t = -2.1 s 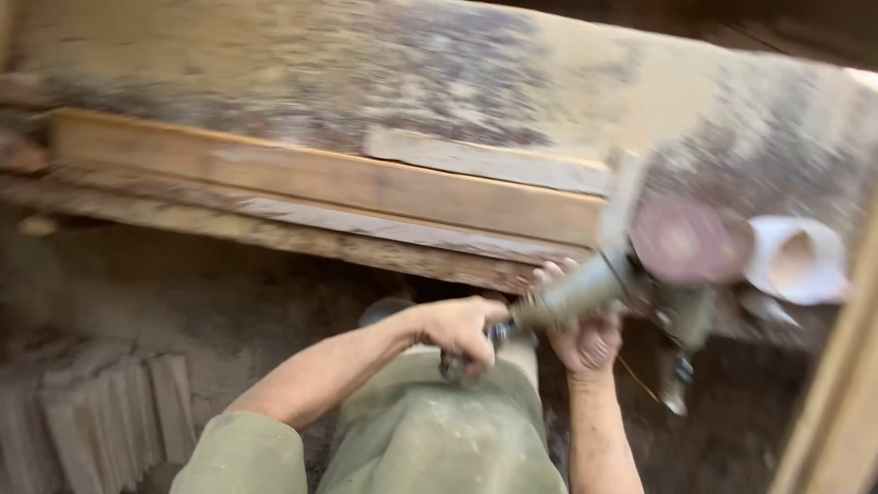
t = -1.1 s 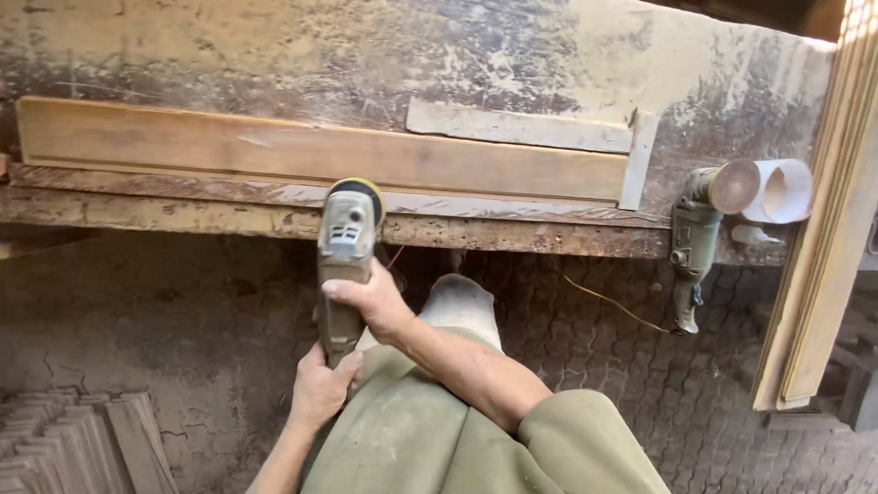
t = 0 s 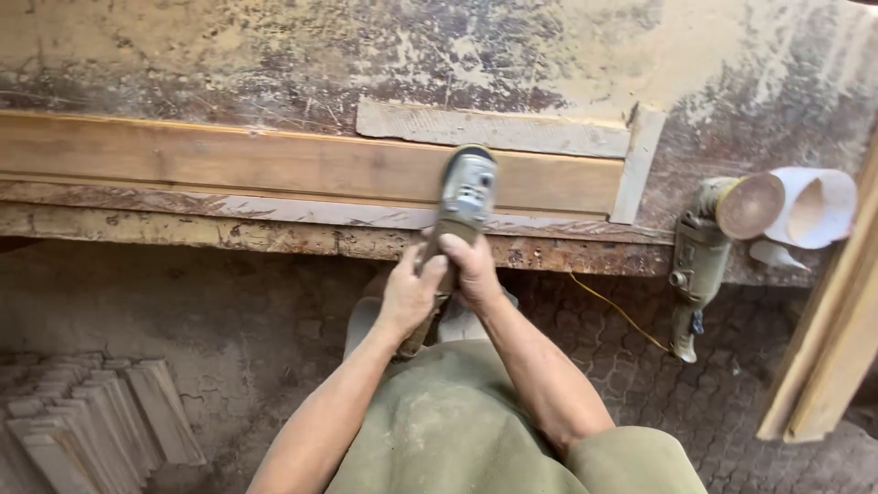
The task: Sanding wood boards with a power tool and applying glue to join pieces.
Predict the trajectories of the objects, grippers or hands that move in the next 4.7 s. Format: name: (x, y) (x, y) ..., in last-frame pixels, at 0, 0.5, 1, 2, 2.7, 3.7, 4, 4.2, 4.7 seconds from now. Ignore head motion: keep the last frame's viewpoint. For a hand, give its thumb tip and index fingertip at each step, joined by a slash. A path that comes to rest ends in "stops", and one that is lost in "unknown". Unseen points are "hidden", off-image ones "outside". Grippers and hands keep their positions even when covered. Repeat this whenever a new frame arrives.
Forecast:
angle grinder with yellow-rimmed sanding pad: (456, 233) (453, 227) (518, 212) (52, 204) (568, 218) outside (111, 227) (281, 240) (568, 243)
left hand: (446, 262)/(436, 249) (442, 262)/(425, 251) (510, 240)/(483, 238) (28, 238)/(68, 243) (561, 237)/(539, 217) outside (102, 260)/(129, 258) (270, 266)/(268, 259) (551, 269)/(528, 249)
right hand: (441, 236)/(441, 224) (434, 239)/(440, 220) (516, 225)/(503, 211) (15, 219)/(48, 203) (571, 224)/(559, 202) outside (81, 237)/(106, 219) (265, 242)/(279, 223) (582, 249)/(548, 241)

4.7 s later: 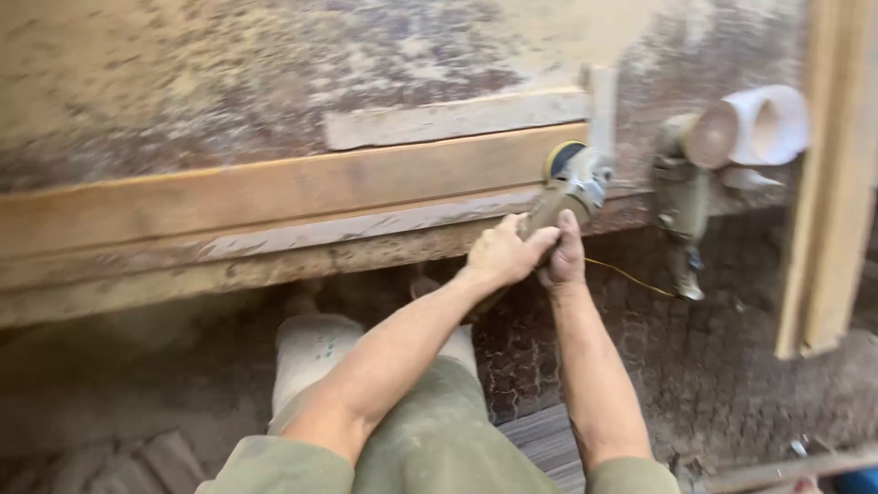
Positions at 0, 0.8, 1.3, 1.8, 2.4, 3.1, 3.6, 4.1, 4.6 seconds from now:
angle grinder with yellow-rimmed sanding pad: (560, 206) (175, 298) (107, 306) (199, 290) (99, 300) (548, 207) (152, 304) (104, 338) (520, 161)
left hand: (552, 231)/(524, 222) (112, 347)/(131, 344) (12, 361)/(47, 357) (60, 359)/(103, 349) (49, 336)/(105, 328) (525, 236)/(501, 233) (116, 350)/(133, 344) (216, 440)/(228, 420) (350, 256)/(345, 265)
right hand: (574, 209)/(540, 209) (97, 328)/(109, 296) outside (75, 337)/(85, 332) (19, 327)/(59, 305) (557, 206)/(519, 217) (78, 342)/(89, 321) outside/(42, 388) (496, 172)/(510, 141)

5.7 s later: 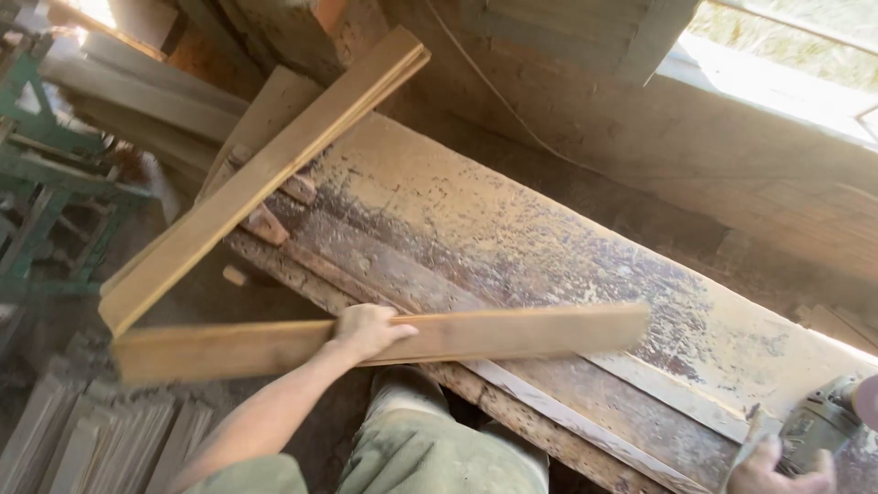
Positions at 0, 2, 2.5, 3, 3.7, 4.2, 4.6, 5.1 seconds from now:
angle grinder with yellow-rimmed sanding pad: (816, 432) (798, 427) stops
long grooved wooden board: (384, 340) hidden hidden hidden (186, 229) stops
long wooden board with dark streaks: outside outside outside outside outside (510, 383) (478, 307) (488, 312)
right hand: (776, 435)/(796, 445) outside outside outside outside outside/(623, 479) (576, 395)/(579, 365) (582, 391)/(585, 360)

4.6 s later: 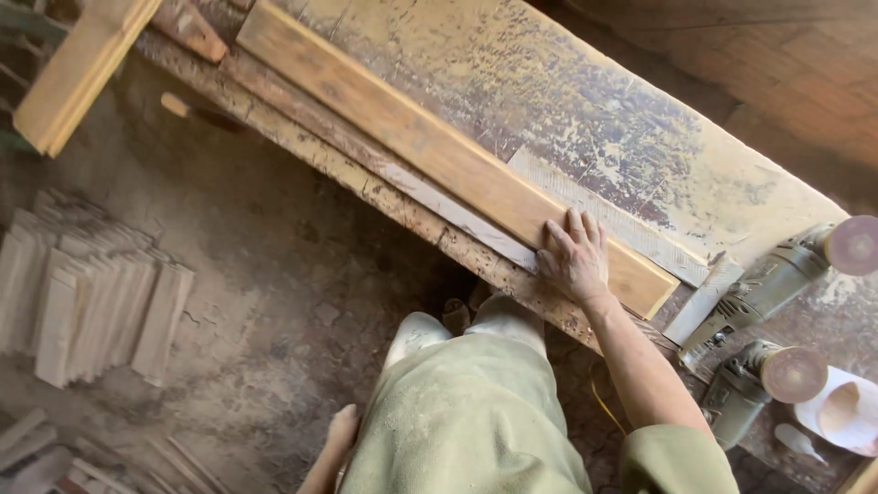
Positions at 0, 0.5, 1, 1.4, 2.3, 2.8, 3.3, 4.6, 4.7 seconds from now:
long wooden board with dark streaks: (446, 158) (460, 172) (444, 167) (454, 181) (416, 179) outside (483, 12) (417, 168) (428, 177)
left hand: (367, 410)/(362, 412) (351, 234)/(337, 223) (373, 103)/(355, 90) (368, 113)/(360, 97) (336, 146)/(342, 155) unknown
right hand: (541, 252)/(547, 221) (548, 250)/(556, 218) (525, 222)/(552, 205) (472, 205)/(496, 162) (405, 204)/(442, 163) outside outside (522, 280)/(543, 267) (535, 282)/(554, 271)

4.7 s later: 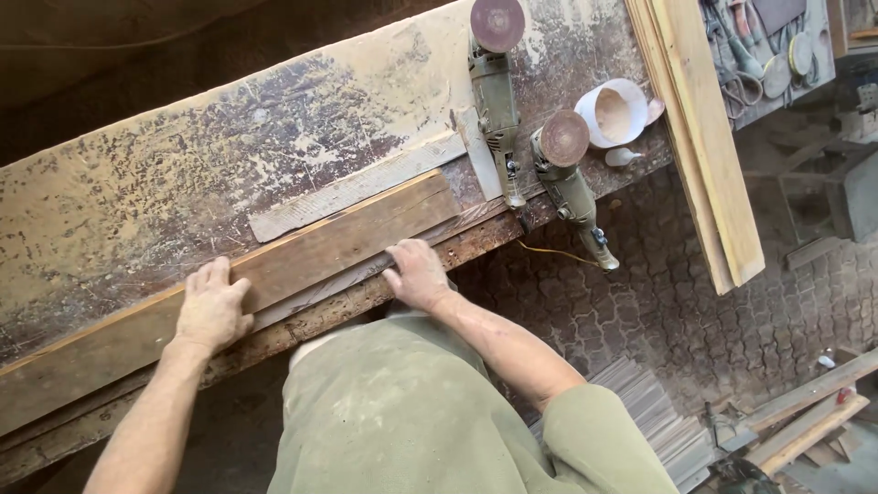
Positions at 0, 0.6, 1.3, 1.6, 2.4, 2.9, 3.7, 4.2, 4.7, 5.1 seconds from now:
long wooden board with dark streaks: (247, 288) (269, 282) stops
small white glue bottle: (621, 158) (621, 158) (590, 203) (524, 231) (427, 281) (350, 260) (318, 261) (385, 265) (454, 209) (449, 209)
left hand: (247, 321)/(241, 295) (305, 299)/(280, 296) (580, 231)/(562, 216) (540, 243)/(525, 221) (448, 276)/(429, 272) (373, 257)/(355, 254) (338, 253)/(328, 266) (403, 266)/(383, 266) (465, 213)/(448, 219) (460, 212)/(445, 223)
right hand: (388, 271)/(389, 249) (529, 229)/(528, 225) (582, 206)/(580, 191) (607, 164)/(605, 157) (560, 155)/(560, 153) (417, 249)/(422, 198) (394, 270)/(388, 209) (440, 256)/(440, 196) (475, 268)/(478, 228) (477, 266)/(477, 229)

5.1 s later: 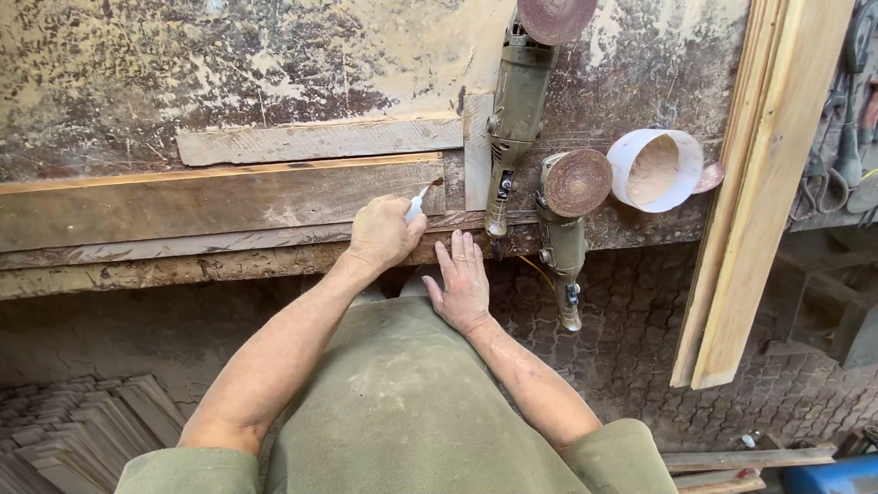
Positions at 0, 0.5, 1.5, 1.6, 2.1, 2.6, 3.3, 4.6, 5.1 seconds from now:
long wooden board with dark streaks: (206, 202) (206, 202) (206, 202) (206, 202) (180, 189) (176, 206) (163, 203) (193, 215) (193, 215)
small white glue bottle: (414, 209) (380, 216) (383, 219) (356, 228) (211, 330) (106, 332) (135, 271) (318, 255) (291, 227)
left hand: (425, 218)/(406, 221) (389, 226)/(373, 233) (390, 228)/(381, 234) (360, 236)/(356, 242) (221, 328)/(228, 345) (122, 333)/(121, 338) (151, 278)/(139, 273) (331, 260)/(323, 253) (303, 246)/(296, 234)
right hand: (425, 277)/(438, 242) (425, 277)/(437, 242) (429, 274)/(436, 244) (417, 264)/(419, 233) (223, 234)/(170, 185) (196, 234)/(199, 226) (284, 227)/(271, 213) (634, 194)/(634, 201) (406, 201)/(428, 182)

